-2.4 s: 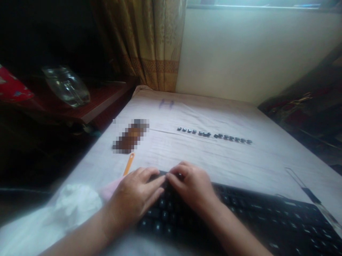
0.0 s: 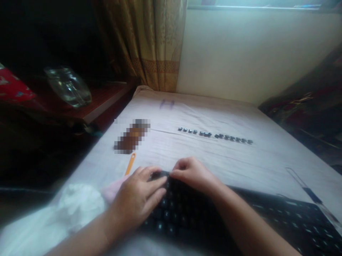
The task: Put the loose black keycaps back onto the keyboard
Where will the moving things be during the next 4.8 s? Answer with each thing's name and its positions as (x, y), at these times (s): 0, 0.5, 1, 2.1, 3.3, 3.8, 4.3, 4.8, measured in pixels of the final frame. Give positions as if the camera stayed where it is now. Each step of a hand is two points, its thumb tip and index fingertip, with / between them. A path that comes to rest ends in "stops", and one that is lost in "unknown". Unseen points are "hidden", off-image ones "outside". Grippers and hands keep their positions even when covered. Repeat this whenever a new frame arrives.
left hand: (161, 188)/(168, 178) (161, 187)/(168, 178) (161, 188)/(170, 177) (160, 183)/(168, 176) (160, 163)/(157, 157) (159, 165)/(160, 166) (159, 167)/(160, 166) (155, 171)/(161, 169)
right hand: (173, 174)/(173, 178) (173, 174)/(175, 177) (172, 174)/(172, 177) (186, 170)/(184, 173) (271, 184)/(255, 182) (294, 212)/(278, 207) (292, 228)/(280, 223) (274, 185)/(263, 187)

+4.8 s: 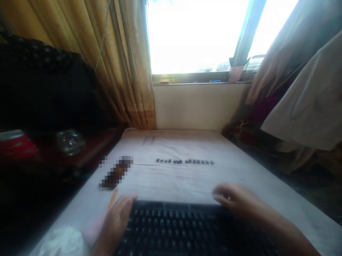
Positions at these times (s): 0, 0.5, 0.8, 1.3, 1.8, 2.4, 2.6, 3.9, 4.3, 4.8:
black keycap: (158, 161) (158, 161) (158, 161) (158, 161) (156, 174) (152, 199) (153, 204) stops
left hand: (131, 201)/(138, 199) (130, 201)/(138, 199) (129, 200)/(137, 197) (150, 167)/(149, 162) unknown
right hand: (215, 195)/(213, 200) (218, 197)/(215, 202) (219, 197)/(217, 202) (223, 194)/(220, 199) (224, 194)/(222, 198) (177, 202)/(169, 199) (160, 207)/(155, 203) (155, 205)/(153, 207) stops

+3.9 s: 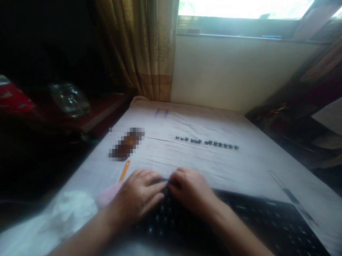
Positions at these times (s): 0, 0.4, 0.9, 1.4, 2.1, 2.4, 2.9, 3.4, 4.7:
black keycap: (177, 138) (177, 138) (177, 138) (177, 138) (177, 138) (177, 138) (177, 138) (177, 137) (175, 182)
left hand: (161, 193)/(168, 185) (162, 193)/(168, 185) (163, 193)/(169, 184) (163, 192)/(169, 184) (163, 192)/(168, 185) (156, 183)/(162, 177) (154, 179)/(161, 177) (155, 179)/(160, 178) (168, 205)/(174, 185)
right hand: (172, 184)/(170, 185) (172, 184)/(170, 185) (172, 183)/(170, 185) (176, 184)/(167, 183) (178, 186)/(168, 188) (185, 181)/(173, 181) (190, 145)/(185, 146) (179, 137)/(180, 136) (177, 183)/(173, 186)

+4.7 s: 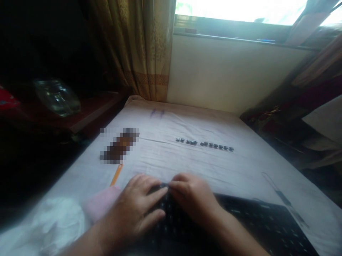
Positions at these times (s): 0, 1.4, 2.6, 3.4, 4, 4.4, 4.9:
black keycap: (178, 140) (178, 140) (178, 140) (178, 140) (177, 139) (178, 146) (177, 187)
left hand: (161, 211)/(168, 189) (166, 212)/(169, 190) (164, 207)/(169, 192) (155, 194)/(162, 183) (149, 183)/(157, 183) (150, 182)/(157, 184) (156, 198)/(162, 186)
right hand: (171, 187)/(167, 190) (179, 189)/(169, 187) (176, 193)/(169, 194) (187, 148)/(180, 149) (180, 139)/(177, 139) (181, 149)/(178, 149) (181, 190)/(175, 189)

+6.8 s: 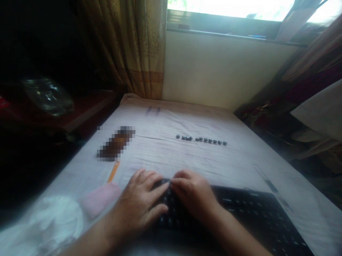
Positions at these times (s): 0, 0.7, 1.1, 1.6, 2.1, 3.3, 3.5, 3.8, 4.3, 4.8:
left hand: (165, 207)/(170, 184) (166, 207)/(171, 184) (165, 206)/(170, 185) (163, 202)/(166, 183) (163, 199)/(165, 185) (164, 200)/(169, 186) (164, 201)/(169, 186) (156, 192)/(165, 184) (144, 173)/(155, 176) (145, 175)/(157, 178)
right hand: (173, 183)/(170, 185) (176, 186)/(169, 186) (174, 188)/(171, 190) (173, 184)/(168, 182) (174, 184)/(170, 182) (173, 183)/(171, 189) (178, 179)/(172, 182) (186, 175)/(180, 176) (191, 150)/(187, 154) (182, 137)/(180, 134)

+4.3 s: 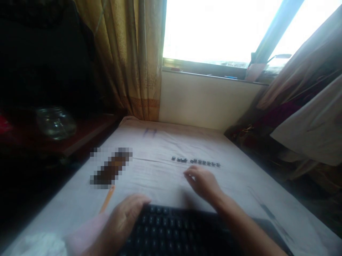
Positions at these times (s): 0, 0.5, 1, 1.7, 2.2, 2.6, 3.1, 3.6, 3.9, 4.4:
black keycap: (173, 159) (173, 159) (174, 159) (180, 210) (178, 211) (179, 210) (179, 212) hidden hidden hidden
left hand: (141, 201)/(152, 204) (142, 203)/(154, 206) (143, 203)/(153, 207) (164, 243)/(170, 218) (173, 243)/(177, 213) (172, 244)/(177, 214) (172, 239)/(176, 212) (140, 190)/(145, 194) (138, 191)/(144, 196) (139, 192)/(144, 196)
right hand: (187, 174)/(183, 177) (179, 159)/(177, 156) (176, 159)/(174, 159) (181, 214)/(176, 212) (179, 214)/(175, 214) (185, 213)/(176, 210) (189, 214)/(179, 215) (198, 181)/(191, 181) (189, 162)/(186, 162) (182, 160)/(180, 159)

